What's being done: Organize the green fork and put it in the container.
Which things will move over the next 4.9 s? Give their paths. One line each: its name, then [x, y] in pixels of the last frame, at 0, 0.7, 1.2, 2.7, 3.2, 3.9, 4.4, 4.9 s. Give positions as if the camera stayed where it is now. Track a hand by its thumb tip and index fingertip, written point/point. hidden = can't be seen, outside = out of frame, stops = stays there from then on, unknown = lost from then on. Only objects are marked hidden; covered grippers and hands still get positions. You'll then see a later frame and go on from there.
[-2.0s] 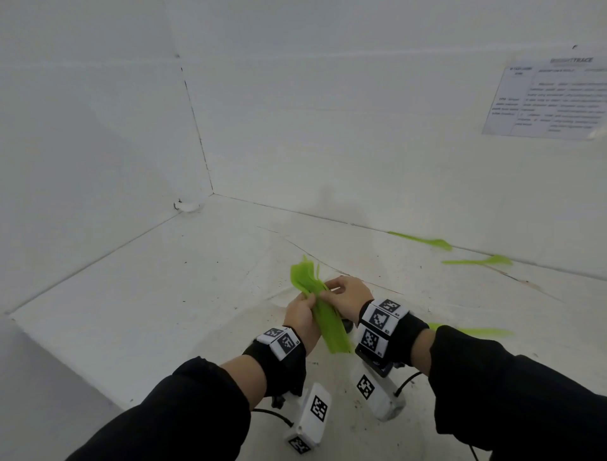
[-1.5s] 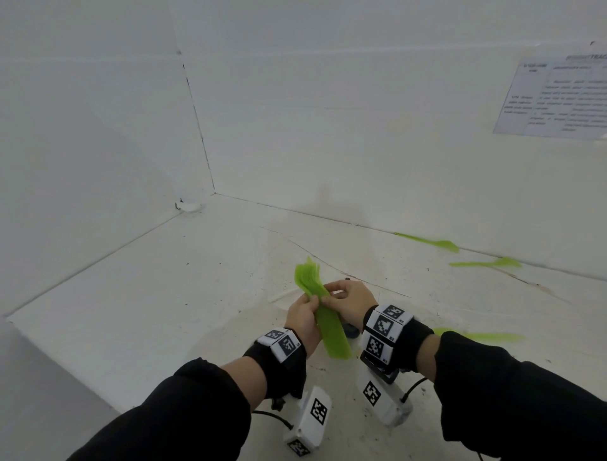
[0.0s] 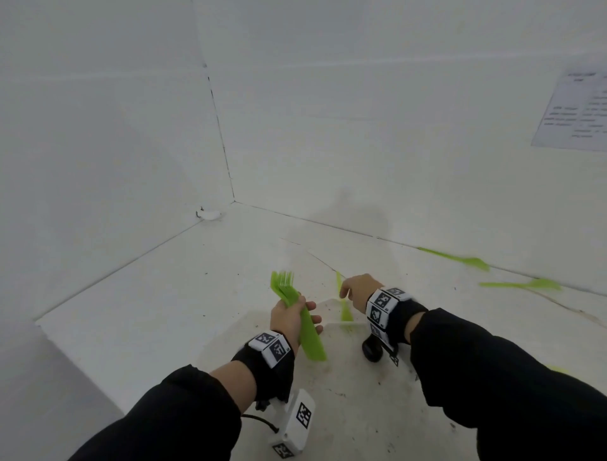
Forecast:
bunch of green plastic forks: [301, 317] [315, 317] [350, 321] [436, 319] [439, 319] [440, 325] [436, 321] [436, 318]
green plastic fork: [343, 298] [384, 288] [418, 273] hidden hidden hidden hidden hidden
green plastic fork: [522, 284] [522, 284] [522, 284] [522, 284] [529, 293] [491, 271] [461, 266] [471, 267]
green plastic fork: [455, 258] [455, 258] [455, 258] [455, 258] [455, 258] [455, 258] [455, 258] [476, 286]
left hand: [303, 298]/[306, 300] [318, 298]/[321, 301] [351, 302]/[356, 306] [444, 304]/[444, 310] [445, 307]/[445, 311] [444, 305]/[443, 310] [441, 303]/[440, 307] [442, 299]/[443, 303]
right hand: [356, 294]/[341, 295] [382, 288]/[377, 284] [426, 276]/[420, 273] [515, 290]/[503, 280] [496, 272]/[501, 276] [495, 278]/[498, 280] [481, 268]/[467, 251] [474, 268]/[467, 271]

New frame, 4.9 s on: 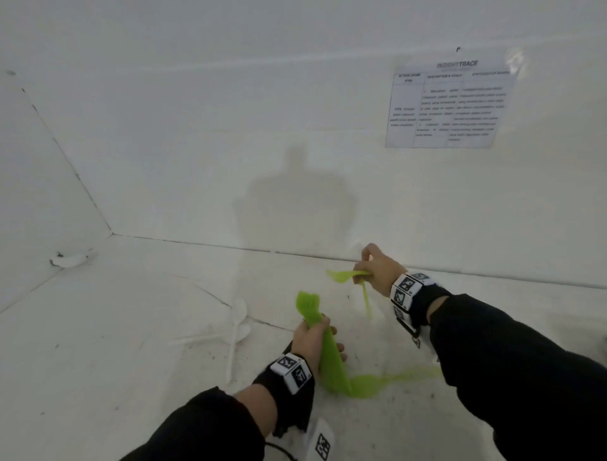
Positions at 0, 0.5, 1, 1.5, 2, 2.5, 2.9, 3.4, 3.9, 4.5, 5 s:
bunch of green plastic forks: [323, 343] [344, 362] [358, 402] [381, 432] outside outside outside outside outside outside outside
green plastic fork: [358, 274] [348, 306] hidden hidden hidden hidden hidden hidden hidden hidden hidden
green plastic fork: [365, 293] [370, 310] [378, 336] hidden hidden hidden hidden hidden hidden hidden hidden
left hand: [328, 320]/[329, 325] [348, 336]/[351, 341] [363, 374]/[366, 364] [384, 414]/[388, 411] [429, 447]/[444, 445] outside outside outside outside outside outside
right hand: [359, 276]/[354, 279] [347, 330]/[345, 308] [349, 360]/[350, 371] [397, 416]/[375, 400] outside/[436, 438] [562, 442]/[583, 378] outside outside outside outside outside

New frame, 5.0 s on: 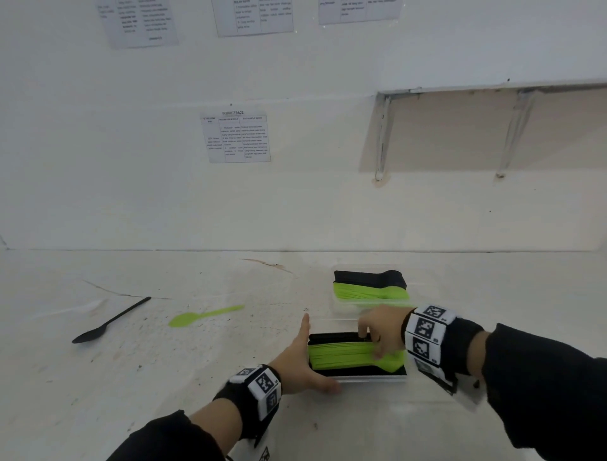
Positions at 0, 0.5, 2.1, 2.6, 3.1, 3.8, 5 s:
bunch of green plastic forks: [355, 355] [188, 353] stops
green plastic spoon: [205, 315] [205, 315] [205, 315] [205, 315] [158, 299] [120, 311] [126, 275]
black plastic spoon: [110, 321] [110, 321] [110, 321] [110, 321] [110, 321] [88, 314] [90, 275]
white plastic spoon: [72, 310] [72, 310] [72, 310] [72, 310] [72, 310] [72, 310] [87, 289]
white plastic spoon: [73, 302] [73, 302] [73, 302] [73, 302] [73, 302] outside hidden
left hand: [338, 385]/[302, 313] [342, 383]/[302, 315] [192, 371]/[190, 337] [65, 369]/[66, 365] [41, 341]/[56, 335] outside [84, 308]/[94, 313]
right hand: [369, 353]/[361, 329] [458, 331]/[464, 311] [207, 297]/[211, 303] unknown

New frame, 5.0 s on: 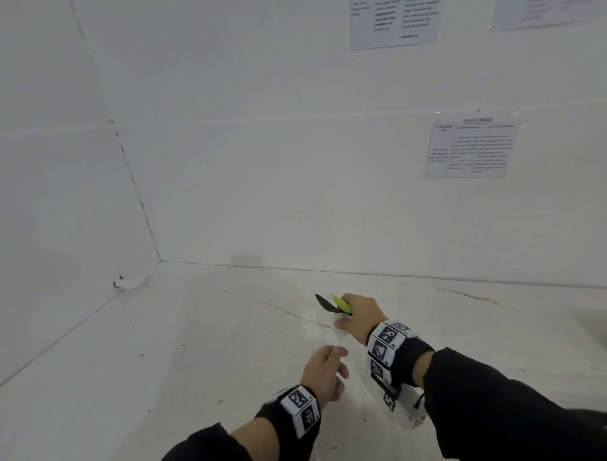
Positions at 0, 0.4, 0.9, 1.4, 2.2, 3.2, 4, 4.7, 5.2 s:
green plastic spoon: [344, 306] [348, 308] [351, 341] [368, 325] [435, 318] [561, 329] [566, 323] hidden hidden
black plastic spoon: [332, 307] [346, 293] [351, 357] [390, 363] [531, 373] hidden outside hidden hidden
white plastic spoon: [338, 326] [339, 330] [340, 335] [396, 336] [510, 338] outside hidden hidden outside
white plastic spoon: hidden [342, 341] [357, 388] hidden hidden outside hidden hidden outside
left hand: [335, 348]/[347, 356] [341, 352]/[350, 364] [351, 351]/[364, 358] [383, 347]/[399, 353] [526, 352]/[556, 348] outside outside outside outside
right hand: [338, 319]/[342, 312] [357, 326]/[348, 298] [352, 353]/[349, 367] [392, 340]/[385, 332] [512, 337]/[515, 337] outside outside outside outside

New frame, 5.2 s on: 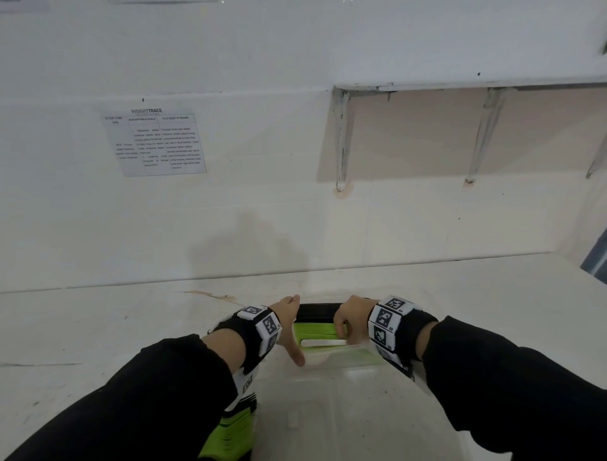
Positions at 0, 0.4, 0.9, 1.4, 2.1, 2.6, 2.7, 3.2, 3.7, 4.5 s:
bunch of green plastic forks: [229, 437] [229, 437] [229, 437] [229, 437] [37, 411] outside outside outside stops
white plastic spoon: [324, 342] [336, 342] [350, 342] stops
clear plastic container with forks: [264, 426] [264, 426] [264, 426] [249, 424] [99, 399] outside outside outside stops
clear plastic lid: hidden hidden hidden hidden hidden hidden hidden [126, 457] [126, 457] [89, 382]
left hand: [304, 361]/[297, 289] [304, 362]/[294, 287] [282, 335]/[268, 306] [143, 401]/[137, 408] outside outside outside outside/[7, 369] [147, 433]/[127, 414] outside
right hand: [349, 335]/[340, 334] [342, 335]/[335, 333] [304, 370]/[320, 371] [329, 410]/[332, 376] [177, 375]/[196, 370] [83, 409]/[86, 424] [88, 405]/[59, 429] [201, 376]/[216, 380] [298, 427]/[309, 398] [214, 357]/[197, 356]

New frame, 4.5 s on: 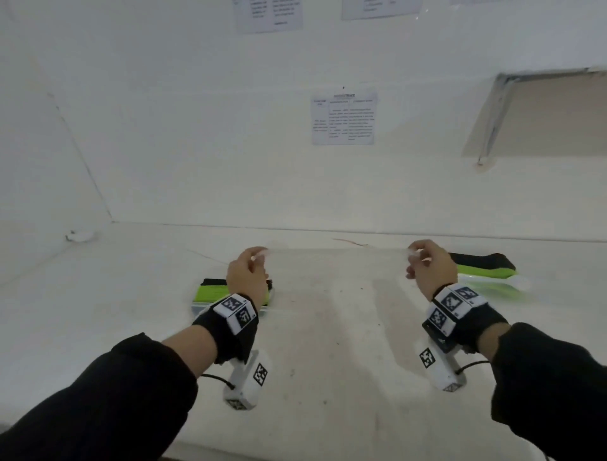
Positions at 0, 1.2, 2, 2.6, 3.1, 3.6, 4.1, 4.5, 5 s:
bunch of green plastic forks: [216, 294] [216, 294] [216, 294] [216, 294] [227, 291] [272, 251] [286, 248] [293, 249] [293, 249]
clear plastic container with forks: [261, 296] [261, 296] [261, 296] [255, 296] [256, 296] [297, 259] [307, 255] stops
clear plastic lid: [338, 259] [257, 288] [261, 286] [260, 289] [259, 289] [299, 252] [308, 250] [312, 245] [306, 245]
left hand: [258, 255]/[267, 249] [188, 294]/[189, 294] [212, 271]/[209, 258] [196, 277]/[200, 283] [196, 274]/[197, 282] [244, 244]/[240, 240] [258, 243]/[255, 240] [276, 237]/[270, 230] [440, 257]/[422, 252]
right hand: [417, 255]/[408, 252] [306, 293]/[322, 290] [302, 275]/[318, 265] [308, 279]/[325, 276] [313, 281]/[325, 280] [349, 252]/[355, 253] [355, 244]/[360, 247] [361, 242]/[365, 237] [566, 250]/[572, 241]

